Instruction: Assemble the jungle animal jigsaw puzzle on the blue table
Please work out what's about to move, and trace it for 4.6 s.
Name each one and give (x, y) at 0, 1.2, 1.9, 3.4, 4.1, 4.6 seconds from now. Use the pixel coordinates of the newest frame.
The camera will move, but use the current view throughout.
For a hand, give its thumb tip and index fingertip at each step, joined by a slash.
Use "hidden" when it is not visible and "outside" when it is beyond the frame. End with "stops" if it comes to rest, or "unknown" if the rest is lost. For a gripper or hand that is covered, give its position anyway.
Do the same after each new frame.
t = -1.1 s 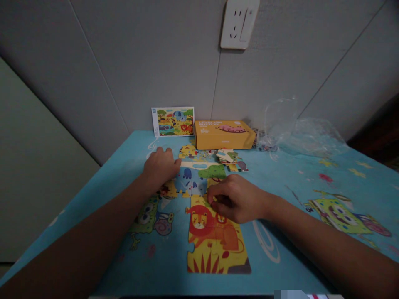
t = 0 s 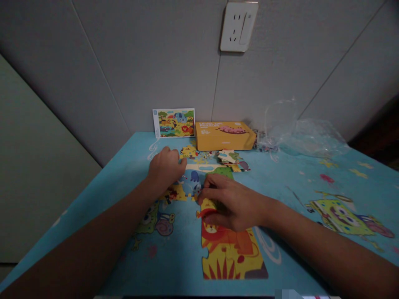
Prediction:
yellow puzzle piece: (189, 152) (189, 152) (184, 150) (183, 153) (178, 152) hidden
left hand: (183, 157)/(176, 159) (191, 162)/(191, 155) (180, 155)/(179, 148) (180, 156)/(181, 154) (176, 154)/(176, 149) (186, 157)/(181, 152)
right hand: (208, 224)/(201, 208) (223, 165)/(222, 153) (226, 164)/(225, 153) stops

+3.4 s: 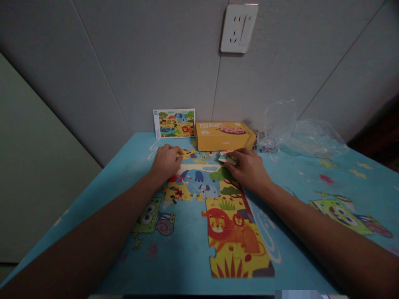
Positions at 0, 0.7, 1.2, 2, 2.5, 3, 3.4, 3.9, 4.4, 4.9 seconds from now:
yellow puzzle piece: (183, 153) (178, 152) hidden hidden (167, 150) stops
cream puzzle piece with teal and green patches: (226, 158) (223, 158) (223, 158) (219, 158) (208, 162) stops
left hand: (180, 156)/(181, 154) (176, 154)/(176, 149) (186, 158)/(182, 152) (191, 159)/(190, 151) (206, 174)/(208, 151) (205, 173)/(205, 153) (206, 173)/(204, 154) (205, 173)/(203, 154) (206, 171)/(200, 152) (203, 160)/(196, 154)
right hand: (227, 162)/(226, 155) (226, 163)/(227, 153) (225, 163)/(226, 153) (220, 165)/(224, 158) (214, 172)/(215, 158) (215, 172)/(212, 154) (215, 172)/(211, 154) (215, 171)/(212, 154) (216, 169)/(213, 154) (222, 165)/(214, 166)

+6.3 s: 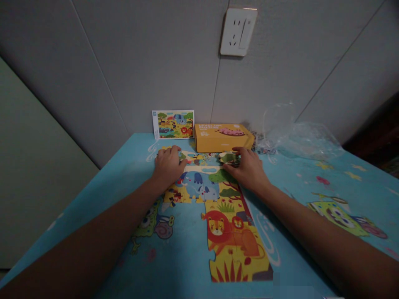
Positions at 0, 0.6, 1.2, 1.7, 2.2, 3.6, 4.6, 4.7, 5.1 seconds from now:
cream puzzle piece with green treetop: (229, 158) (208, 154) (187, 154) (187, 154) hidden hidden hidden hidden hidden
yellow and blue puzzle piece: hidden (232, 159) (226, 157) (226, 156) (214, 157) (192, 151) hidden hidden hidden
teal puzzle piece with rainbow stripes: hidden hidden hidden hidden hidden (228, 160) (211, 160) (209, 161) (193, 153)
left hand: (184, 159)/(180, 152) (210, 174)/(215, 157) (197, 165)/(194, 157) (197, 168)/(194, 157) (208, 181)/(207, 152) (193, 161)/(191, 148) (208, 179)/(215, 158) (205, 171)/(210, 157) (189, 155)/(197, 146)
right hand: (226, 164)/(233, 150) (218, 170)/(226, 141) (231, 163)/(233, 151) (230, 161)/(234, 152) (224, 160)/(218, 157) (226, 163)/(233, 154) (216, 173)/(219, 150) (216, 172)/(220, 149) (226, 166)/(233, 149)

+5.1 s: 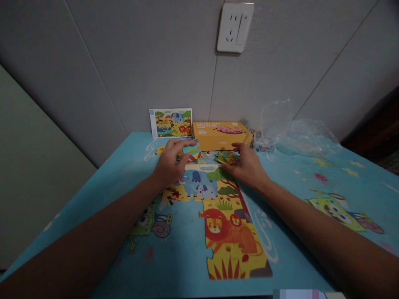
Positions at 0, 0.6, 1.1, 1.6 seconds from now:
green and yellow puzzle piece: (226, 159) (222, 156) (198, 152) (189, 155)
left hand: (187, 154)/(195, 145) (194, 163)/(193, 146) (198, 163)/(194, 143) (194, 163)/(186, 146)

